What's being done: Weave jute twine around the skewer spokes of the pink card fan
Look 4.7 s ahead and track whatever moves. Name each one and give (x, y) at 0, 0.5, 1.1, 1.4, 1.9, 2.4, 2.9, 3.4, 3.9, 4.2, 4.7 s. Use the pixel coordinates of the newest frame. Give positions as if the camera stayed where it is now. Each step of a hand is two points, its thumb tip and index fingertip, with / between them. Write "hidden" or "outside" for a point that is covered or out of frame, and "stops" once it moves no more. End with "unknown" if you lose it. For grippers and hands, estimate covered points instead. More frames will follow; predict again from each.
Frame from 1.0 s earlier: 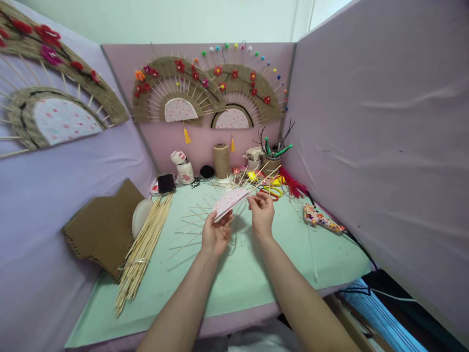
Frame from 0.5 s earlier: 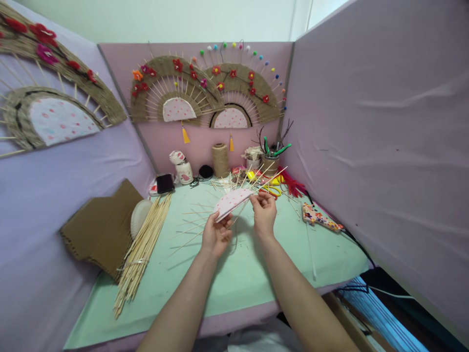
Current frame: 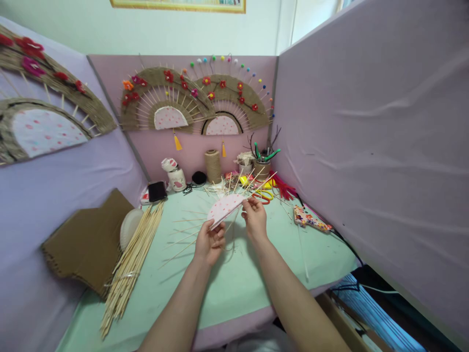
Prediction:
pink card fan with skewer spokes: (224, 207) (223, 207) (218, 207) (207, 204) (204, 205) (202, 206) (201, 205) (200, 203) (208, 205) (215, 213) (219, 216)
floral hot glue gun: (309, 219) (309, 219) (309, 219) (309, 219) (309, 219) (307, 219) (344, 224) (329, 238) (269, 229) (258, 232) (256, 233)
strand of jute twine: (234, 235) (233, 229) (230, 233) (230, 228) (230, 225) (230, 225) (230, 225) (228, 225) (222, 230) (218, 240) (217, 246)
left hand: (215, 220)/(219, 220) (214, 219)/(218, 217) (207, 217)/(213, 214) (198, 216)/(204, 213) (193, 216)/(200, 215) (191, 217)/(197, 219) (191, 217)/(196, 219) (189, 216)/(193, 216) (199, 215)/(204, 214) (199, 218)/(209, 219) (203, 222)/(210, 219)
right hand: (243, 199)/(248, 200) (242, 200)/(244, 201) (239, 203)/(241, 202) (236, 212)/(238, 205) (312, 218)/(308, 212) (309, 224)/(305, 213) (349, 240)/(341, 228) (315, 243)/(310, 247) (265, 233)/(260, 232) (256, 234)/(254, 237) (254, 238)/(252, 240)

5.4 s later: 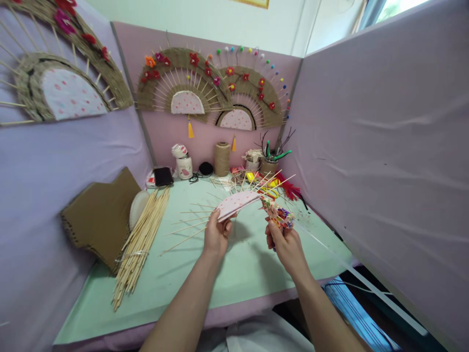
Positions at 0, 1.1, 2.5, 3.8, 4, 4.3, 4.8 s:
floral hot glue gun: (278, 217) (277, 217) (272, 222) (259, 228) (255, 230) (250, 233) (245, 238)
right hand: (270, 220)/(266, 236) (270, 221)/(269, 244) (264, 224)/(265, 249) (252, 234)/(256, 260) (250, 236)/(253, 261) (246, 240)/(250, 265) (241, 243)/(246, 268)

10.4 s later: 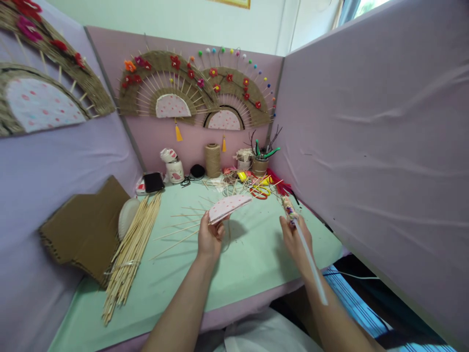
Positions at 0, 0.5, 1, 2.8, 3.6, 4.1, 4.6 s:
pink card fan with skewer spokes: (229, 206) (217, 201) (219, 203) (209, 217) stops
floral hot glue gun: (290, 210) (297, 217) (302, 226) stops
strand of jute twine: (229, 232) (229, 219) (227, 216) hidden (281, 240) (276, 233) (284, 224)
left hand: (210, 210)/(218, 211) (197, 208)/(209, 208) (200, 208)/(213, 209) (262, 237)/(261, 225) (282, 256)/(284, 261) (251, 254)/(255, 244) (289, 244)/(281, 227)
right hand: (283, 216)/(284, 215) (289, 216)/(288, 209) (226, 222)/(222, 225) unknown

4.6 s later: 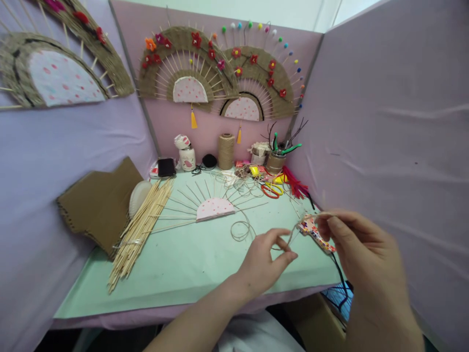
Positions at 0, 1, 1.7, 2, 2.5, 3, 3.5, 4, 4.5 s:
strand of jute twine: (295, 230) (226, 219) (219, 218) (214, 218) (213, 218) (216, 219) (218, 219) (216, 219) (223, 217)
left hand: (297, 253)/(290, 233) (230, 225)/(232, 228) (200, 231)/(204, 232) (192, 228)/(196, 226) (189, 227)/(193, 225) (193, 226)/(196, 225) (196, 229)/(198, 230) (192, 228)/(195, 230) (223, 221)/(223, 209)

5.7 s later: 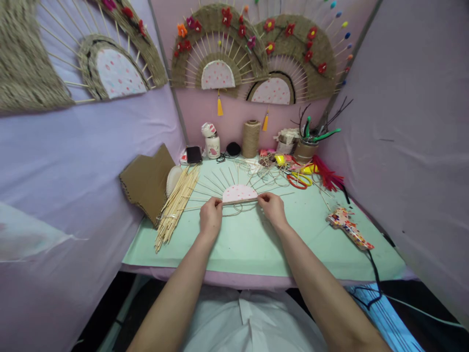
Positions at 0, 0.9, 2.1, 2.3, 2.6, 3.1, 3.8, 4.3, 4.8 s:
pink card fan with skewer spokes: (240, 193) (240, 193) (240, 193) (240, 193) (240, 193) (240, 193) (243, 186) (247, 165) (247, 152)
strand of jute twine: (240, 201) (240, 202) (240, 202) (241, 201) (240, 202) (240, 201) (243, 193) (248, 163) (247, 143)
left hand: (221, 204)/(224, 203) (220, 203)/(223, 204) (220, 203)/(222, 205) (220, 203)/(222, 205) (220, 203)/(222, 204) (221, 203)/(222, 205) (223, 193)/(222, 195) (224, 166)/(221, 170) (227, 147)/(221, 147)
right hand: (261, 198)/(257, 199) (261, 198)/(258, 200) (261, 199)/(258, 201) (260, 199)/(258, 201) (261, 199)/(257, 201) (260, 198)/(258, 201) (265, 190)/(264, 192) (273, 161)/(277, 163) (273, 142)/(274, 142)

